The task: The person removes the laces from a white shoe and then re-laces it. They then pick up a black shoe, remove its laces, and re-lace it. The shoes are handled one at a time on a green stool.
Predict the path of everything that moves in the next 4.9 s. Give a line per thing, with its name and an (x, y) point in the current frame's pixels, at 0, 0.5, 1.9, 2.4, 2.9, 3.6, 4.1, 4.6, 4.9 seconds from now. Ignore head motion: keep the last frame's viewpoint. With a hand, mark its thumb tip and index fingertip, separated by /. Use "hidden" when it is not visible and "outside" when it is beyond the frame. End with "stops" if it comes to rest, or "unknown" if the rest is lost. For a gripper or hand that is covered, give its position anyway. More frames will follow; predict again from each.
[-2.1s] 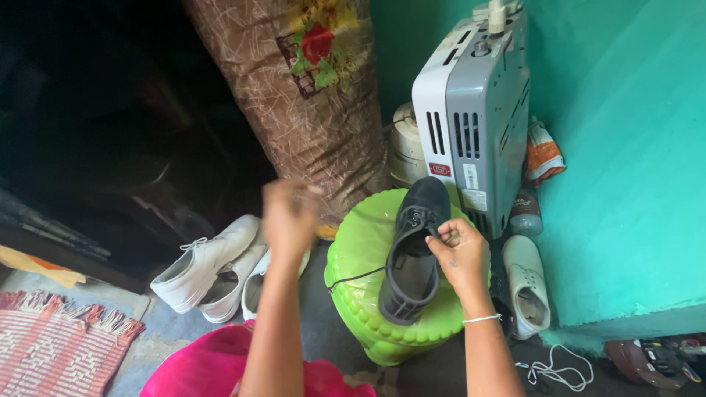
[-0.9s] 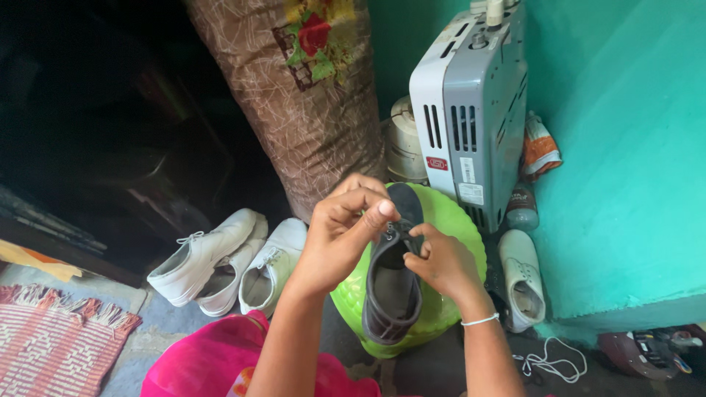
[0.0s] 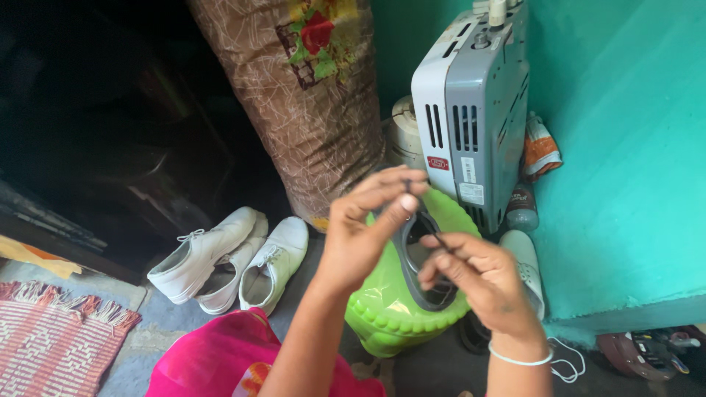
black shoe: (419, 243) (419, 243) (419, 243) (403, 231) stops
black shoelace: (426, 215) (419, 208) (422, 227) (404, 217) stops
left hand: (413, 206)/(421, 190) (411, 212)/(422, 204) (395, 236)/(383, 226) (408, 245)/(386, 203) (403, 244)/(387, 207) (404, 250)/(391, 211) (404, 250)/(392, 210) (406, 251)/(394, 210) (395, 222)/(393, 210)
right hand: (441, 259)/(424, 245) (548, 226)/(538, 224) (499, 207)/(496, 205) (420, 236)/(420, 236) (416, 229)/(412, 227) (409, 229)/(404, 225) (407, 227)/(402, 224) (408, 227)/(404, 224) (410, 227)/(410, 230)

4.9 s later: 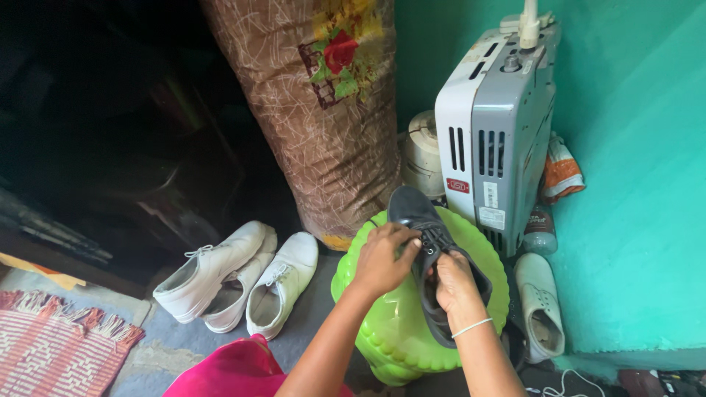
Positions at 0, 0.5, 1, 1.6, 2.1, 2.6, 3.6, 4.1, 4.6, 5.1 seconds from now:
black shoe: (431, 256) (433, 264) (437, 271) (426, 258) (431, 260) (434, 261) stops
black shoelace: (431, 239) (427, 242) (367, 229) (408, 253) (418, 245) (425, 246) (435, 241) stops
left hand: (419, 247)/(416, 233) (401, 210)/(399, 211) (179, 171)/(182, 173) (320, 198)/(329, 185) (404, 235)/(404, 224) (415, 236)/(411, 232) (429, 244)/(424, 242) (430, 245)/(425, 245) stops
right hand: (430, 249)/(430, 251) (434, 260)/(426, 259) (461, 280)/(473, 256) (468, 255)/(462, 245) (449, 246)/(445, 232) (447, 249)/(443, 238) (447, 235)/(443, 244) (446, 235)/(442, 242) (445, 237)/(440, 240) (442, 239)/(433, 236)

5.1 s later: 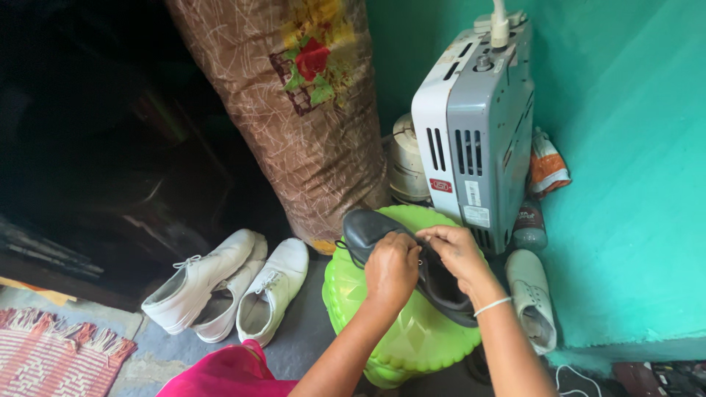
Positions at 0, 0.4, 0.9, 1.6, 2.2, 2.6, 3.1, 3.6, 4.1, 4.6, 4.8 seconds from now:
black shoe: (421, 266) (422, 269) (420, 268) (415, 263) (422, 270) (423, 267) (421, 267) (421, 267) (426, 264) (425, 276) (429, 293)
black shoelace: (421, 245) (420, 249) (430, 238) (491, 222) (523, 249) (535, 279) (512, 262) (519, 269) (480, 273) (444, 285) (444, 285)
left hand: (416, 248)/(411, 249) (417, 250)/(411, 249) (393, 248)/(395, 237) (477, 334)/(443, 301) (389, 254)/(376, 252) (422, 239)/(410, 239) (386, 211)/(389, 217) (386, 216)/(385, 217) (406, 263)/(395, 242) (401, 257)/(406, 247) (407, 265)/(414, 255)
right hand: (427, 240)/(417, 237) (425, 247)/(417, 245) (517, 205)/(513, 203) outside outside outside unknown

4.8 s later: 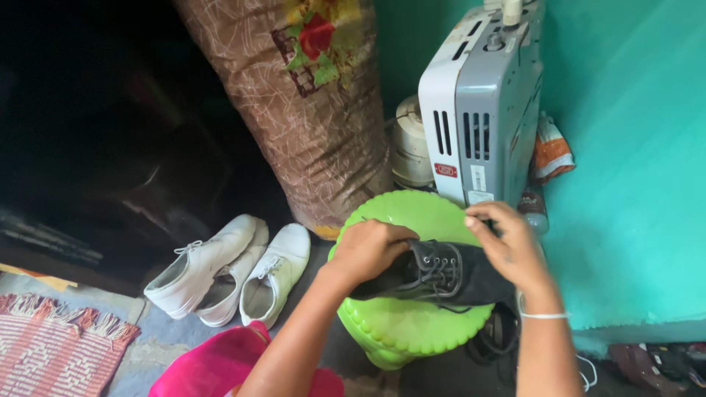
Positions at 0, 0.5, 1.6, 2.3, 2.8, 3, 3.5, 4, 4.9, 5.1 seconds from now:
black shoe: (427, 272) (434, 269) (434, 269) (445, 283) (445, 283) (445, 283) (445, 283) (445, 283) (445, 283) (443, 277)
black shoelace: (439, 276) (449, 265) (437, 267) (461, 262) (482, 274) (466, 270) (456, 278) (482, 278) (521, 278) (474, 278)
left hand: (405, 245)/(412, 235) (430, 242)/(417, 238) (373, 239)/(367, 237) (438, 282)/(458, 273) (455, 274)/(460, 268) (446, 240)/(443, 237) (437, 232)/(439, 225) (450, 259)/(452, 250) (463, 293)/(469, 279) (408, 233)/(417, 226)
right hand: (467, 220)/(468, 211) (457, 224)/(455, 234) (451, 222)/(456, 237) (504, 213)/(495, 218) (469, 244)/(456, 241) (458, 248)/(450, 226) (437, 280)/(429, 264) (480, 268)/(472, 266) (553, 209)/(547, 202) (517, 232)/(504, 223)

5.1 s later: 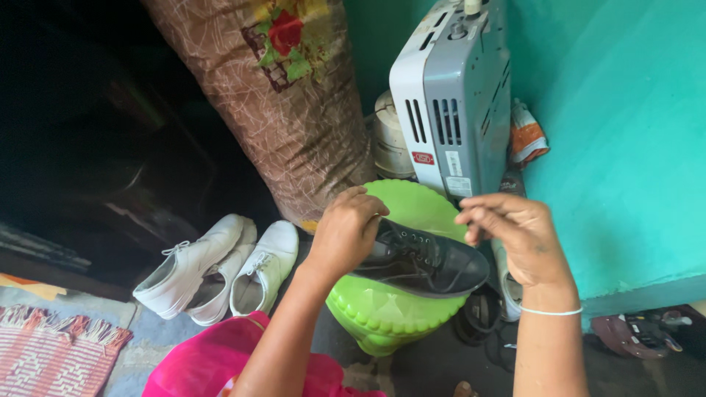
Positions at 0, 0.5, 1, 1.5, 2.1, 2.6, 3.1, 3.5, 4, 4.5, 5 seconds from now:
black shoe: (405, 257) (402, 262) (380, 245) (377, 245) (376, 244) (377, 247) (383, 246) (376, 249) (376, 249) (374, 247) (382, 247)
black shoelace: (425, 251) (422, 252) (391, 222) (388, 217) (385, 217) (386, 217) (394, 217) (365, 209) (361, 221) (380, 219) (416, 225)
left hand: (377, 220)/(385, 213) (393, 231)/(396, 228) (372, 213)/(371, 214) (373, 213)/(372, 211) (377, 214)/(376, 212) (382, 213)/(383, 215) (387, 215)/(386, 217) (303, 168)/(309, 170) (227, 167)/(203, 157) (370, 219)/(378, 207) (363, 218)/(363, 219)
right hand: (477, 214)/(465, 205) (447, 218)/(442, 216) (395, 223)/(394, 220) (391, 220)/(391, 220) (387, 220)/(390, 221) (390, 221)/(389, 222) (395, 221)/(404, 214) (420, 213)/(424, 202) (399, 222)/(400, 214) (379, 252)/(380, 241) (490, 188)/(480, 193)

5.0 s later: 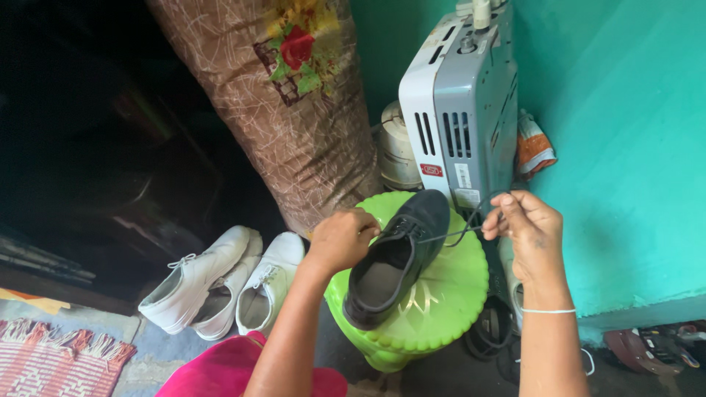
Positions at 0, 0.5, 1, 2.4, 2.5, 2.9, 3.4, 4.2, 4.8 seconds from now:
black shoe: (397, 259) (414, 256) (405, 260) stops
black shoelace: (430, 236) (427, 230) (404, 227) (400, 232) (401, 232) (407, 228) (396, 222) (416, 237) (409, 227)
left hand: (376, 230)/(376, 231) (357, 235)/(359, 235) (395, 238)/(383, 260) (376, 224)/(384, 232) (375, 224)/(383, 232) (404, 227)/(405, 224) (408, 225)/(407, 241) (406, 237)/(396, 243) (402, 234)/(405, 225)
right hand: (503, 199)/(493, 204) (549, 195)/(541, 194) (471, 216)/(464, 215) (435, 233)/(435, 234) (437, 233)/(438, 233) (424, 205)/(423, 199) (408, 210)/(401, 205) (447, 264)/(449, 268) (411, 236)/(404, 231)

